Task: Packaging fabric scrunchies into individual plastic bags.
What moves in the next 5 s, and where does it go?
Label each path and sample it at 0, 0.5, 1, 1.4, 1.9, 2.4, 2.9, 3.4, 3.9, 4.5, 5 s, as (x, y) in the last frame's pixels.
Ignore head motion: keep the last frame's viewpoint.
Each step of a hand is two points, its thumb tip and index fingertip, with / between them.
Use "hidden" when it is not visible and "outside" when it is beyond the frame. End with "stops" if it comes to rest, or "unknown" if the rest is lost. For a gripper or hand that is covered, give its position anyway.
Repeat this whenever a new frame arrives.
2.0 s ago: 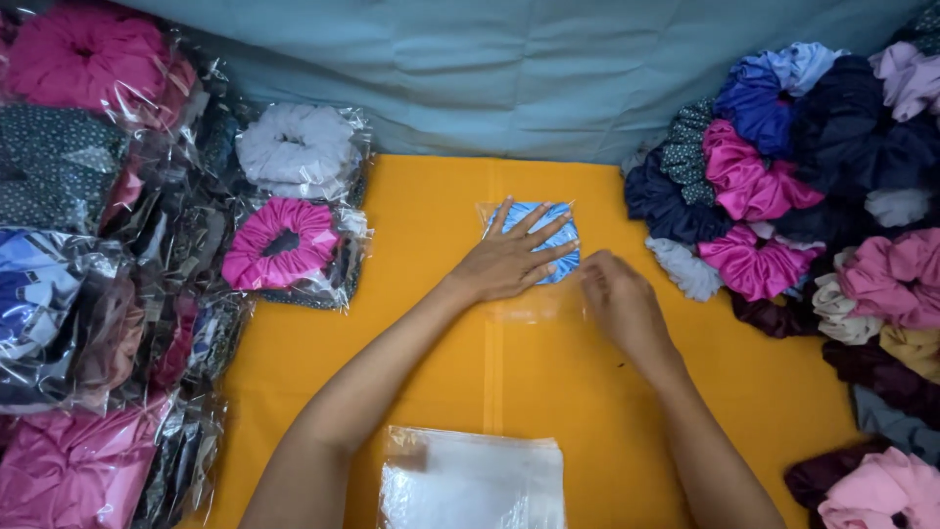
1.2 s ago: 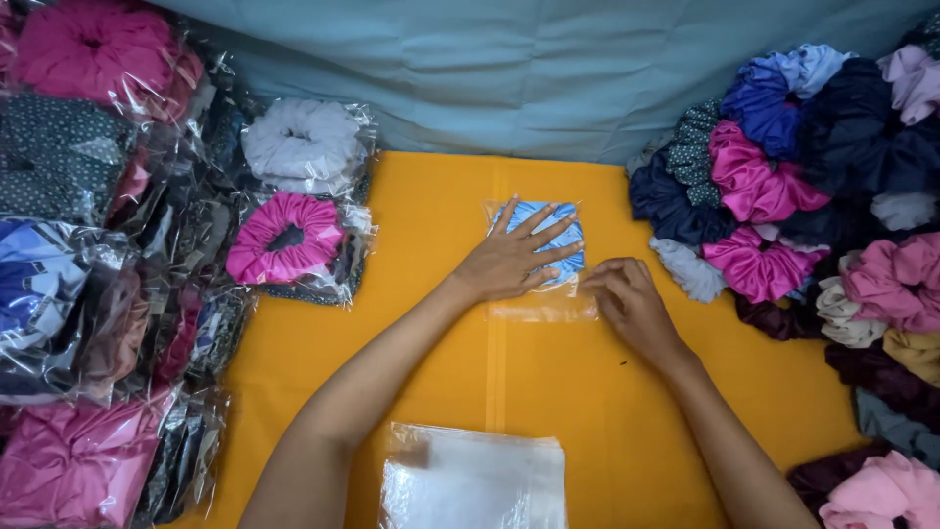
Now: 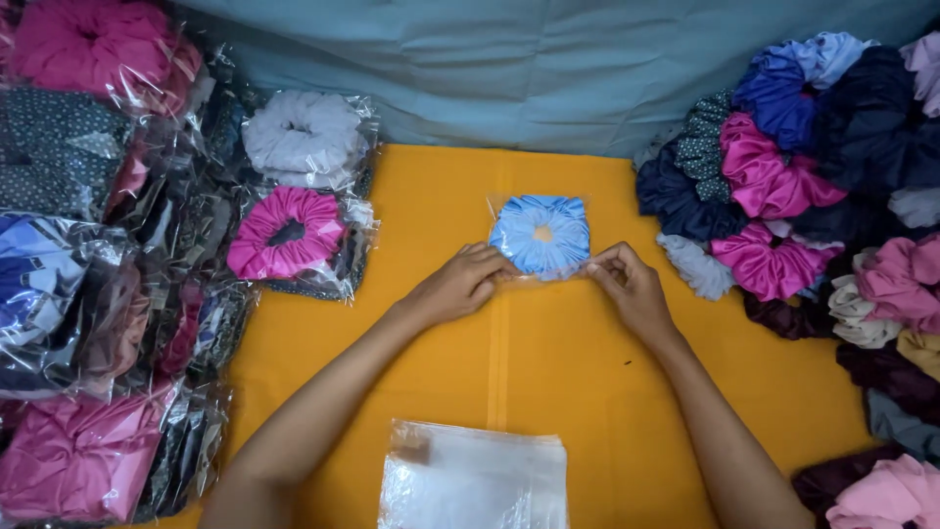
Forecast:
light blue scrunchie in clear plastic bag: (540, 237) (542, 236) (544, 236) (545, 235) (544, 237) (536, 238) (530, 262) (525, 274) stops
left hand: (498, 280)/(509, 278) (503, 278)/(501, 273) (504, 268)/(485, 256) (503, 263)/(508, 259) (500, 280)/(507, 249) (492, 268)/(497, 247) (493, 237)/(486, 228) (496, 248)/(476, 219) (537, 271)/(530, 228) stops
right hand: (587, 269)/(591, 265) (590, 269)/(595, 264) (591, 273)/(594, 269) (591, 273)/(580, 250) (580, 296)/(579, 255) (579, 284)/(566, 256) (579, 239)/(579, 228) (562, 247)/(571, 236) (562, 245)/(571, 234) (539, 278)/(538, 234) (540, 280)/(540, 234)

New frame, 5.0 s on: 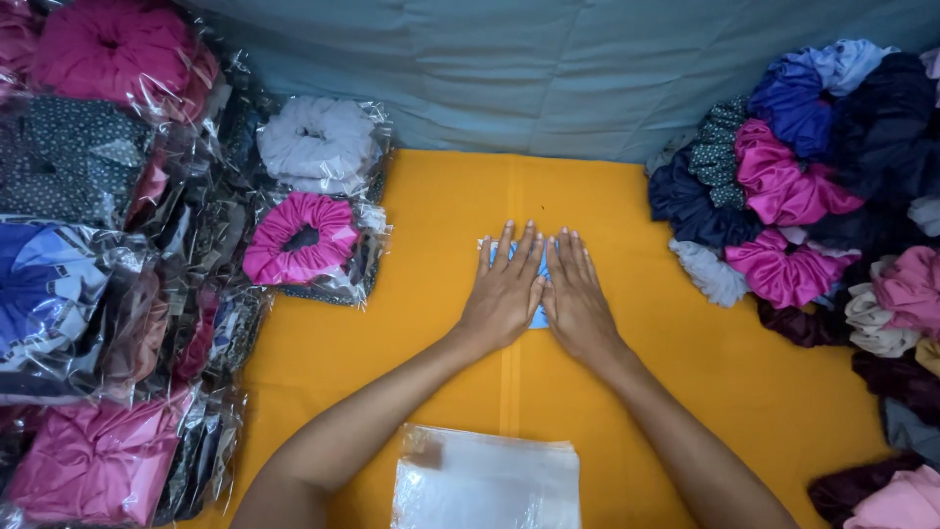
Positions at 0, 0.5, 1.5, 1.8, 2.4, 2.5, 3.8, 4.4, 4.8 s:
light blue scrunchie in clear plastic bag: (535, 282) (535, 283) (537, 283) (535, 285) (538, 287) (539, 288) (365, 241) (331, 235) (332, 237)
left hand: (540, 280)/(542, 239) (539, 281)/(541, 240) (535, 280)/(538, 242) (518, 270)/(525, 233) (486, 257)/(480, 244) (486, 258)/(479, 249) (283, 194)/(282, 193) (298, 226)/(272, 192) (311, 255)/(297, 207)
right hand: (550, 286)/(550, 241) (549, 287)/(549, 243) (550, 286)/(549, 243) (562, 288)/(549, 243) (561, 298)/(560, 237) (560, 300)/(563, 237) (360, 256)/(369, 191) (315, 244)/(325, 189) (324, 242)/(330, 191)

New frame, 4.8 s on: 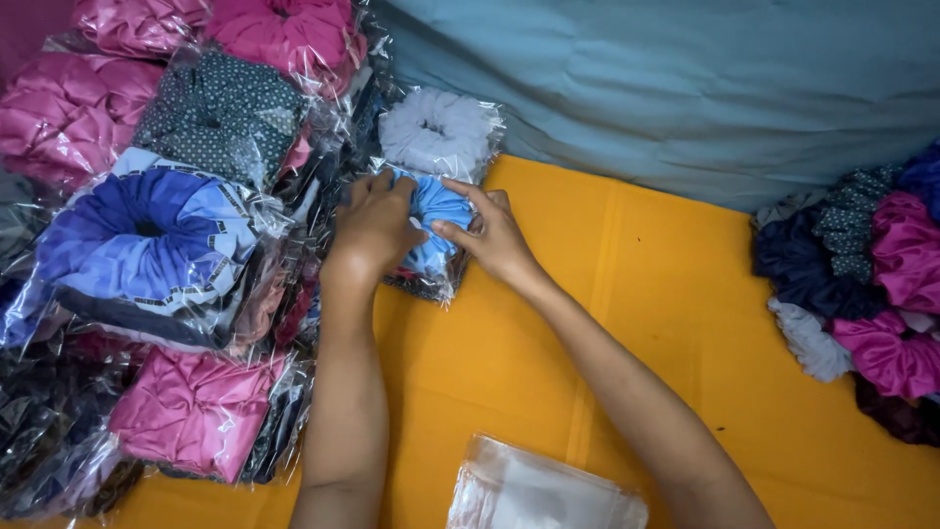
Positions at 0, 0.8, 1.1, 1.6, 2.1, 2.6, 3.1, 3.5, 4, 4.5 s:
left hand: (417, 239)/(411, 189) (413, 244)/(407, 199) (411, 243)/(407, 200) (408, 244)/(404, 200) (414, 236)/(411, 200) (600, 276)/(615, 245) (725, 412)/(743, 409) outside outside outside
right hand: (435, 229)/(448, 180) (481, 276)/(476, 258) (478, 270)/(472, 256) (485, 275)/(469, 251) (501, 283)/(487, 260) (601, 325)/(588, 299) (914, 499)/(900, 462) outside outside outside

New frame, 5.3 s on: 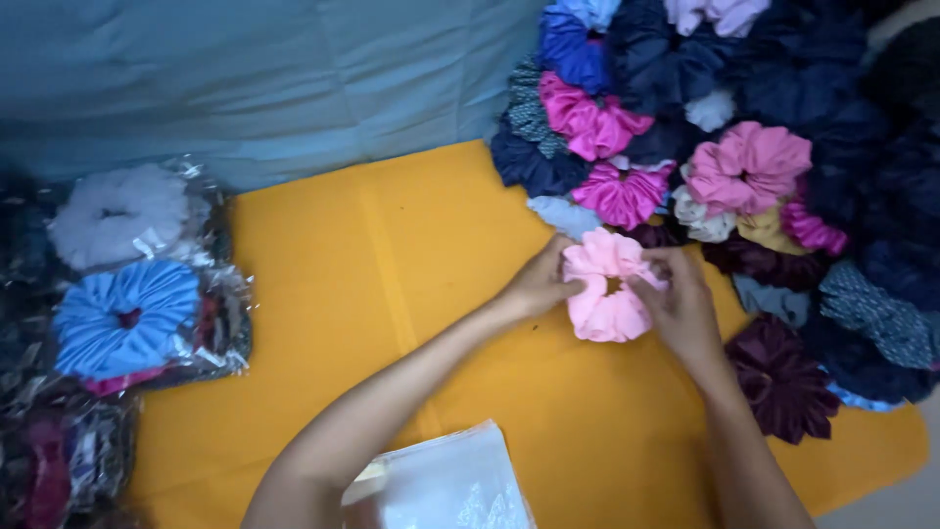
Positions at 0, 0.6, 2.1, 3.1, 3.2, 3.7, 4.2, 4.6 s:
light pink scrunchie: (611, 285) (443, 271) (409, 263) (405, 263) (406, 261) (405, 264) (398, 264) (397, 264)
left hand: (583, 285)/(582, 250) (425, 273)/(416, 263) (390, 306)/(393, 296) (395, 304)/(397, 283) (391, 303)/(394, 288) (397, 305)/(391, 298) (392, 315)/(390, 297) (399, 300)/(390, 300)
right hand: (629, 280)/(645, 256) (454, 257)/(444, 231) (440, 288)/(433, 286) (425, 304)/(406, 290) (440, 293)/(426, 287) (433, 298)/(423, 293) (421, 302)/(414, 297) (417, 314)/(410, 295)

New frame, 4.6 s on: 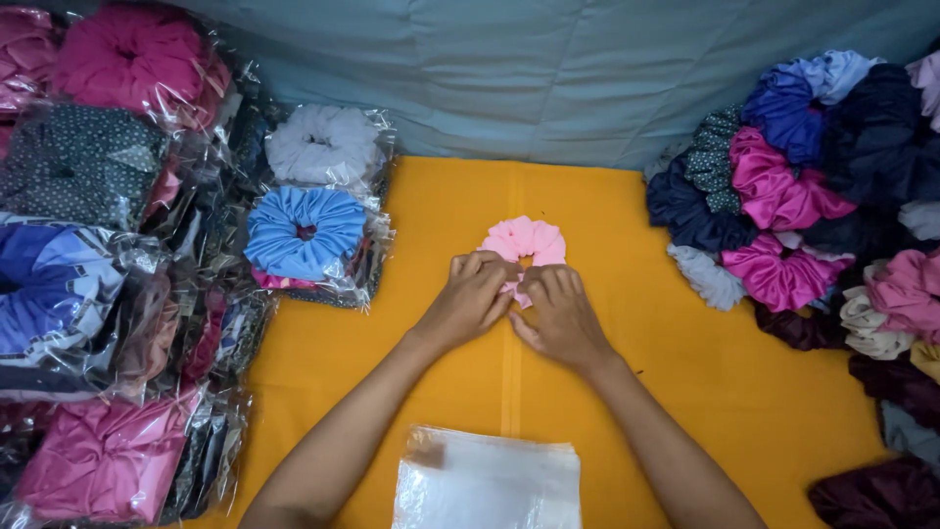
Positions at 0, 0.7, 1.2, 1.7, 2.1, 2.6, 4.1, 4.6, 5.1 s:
left hand: (511, 295)/(503, 292) (500, 291)/(508, 281) (508, 302)/(504, 286) (501, 295)/(503, 285) (507, 288)/(504, 284) (504, 292)/(507, 280) (491, 293)/(507, 274) (504, 297)/(510, 283) (506, 299)/(509, 287)
right hand: (520, 312)/(522, 293) (527, 296)/(519, 286) (523, 306)/(516, 288) (515, 306)/(512, 285) (551, 293)/(542, 284) (546, 287)/(543, 284) (524, 296)/(512, 284) (541, 294)/(518, 261) (526, 313)/(526, 287)

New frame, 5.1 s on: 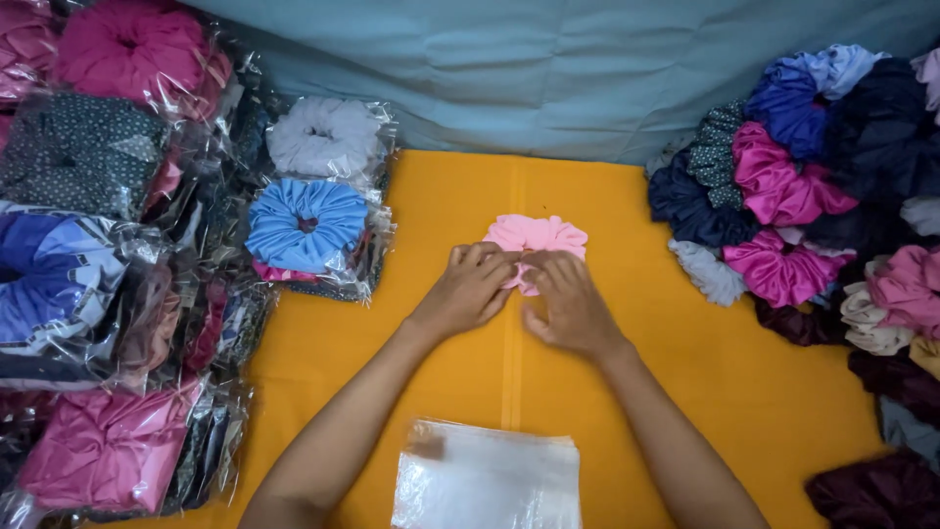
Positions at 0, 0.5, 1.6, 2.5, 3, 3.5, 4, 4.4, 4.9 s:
left hand: (508, 292)/(511, 281) (507, 289)/(515, 278) (494, 283)/(502, 273) (500, 284)/(506, 277) (501, 281)/(505, 277) (500, 281)/(508, 275) (497, 282)/(512, 276) (500, 277)/(510, 281) (491, 272)/(491, 285)
right hand: (529, 307)/(528, 280) (539, 295)/(529, 282) (556, 279)/(551, 276) (526, 304)/(524, 272) (555, 290)/(546, 275) (551, 284)/(541, 277) (545, 292)/(537, 282) (541, 302)/(542, 278) (564, 292)/(557, 295)

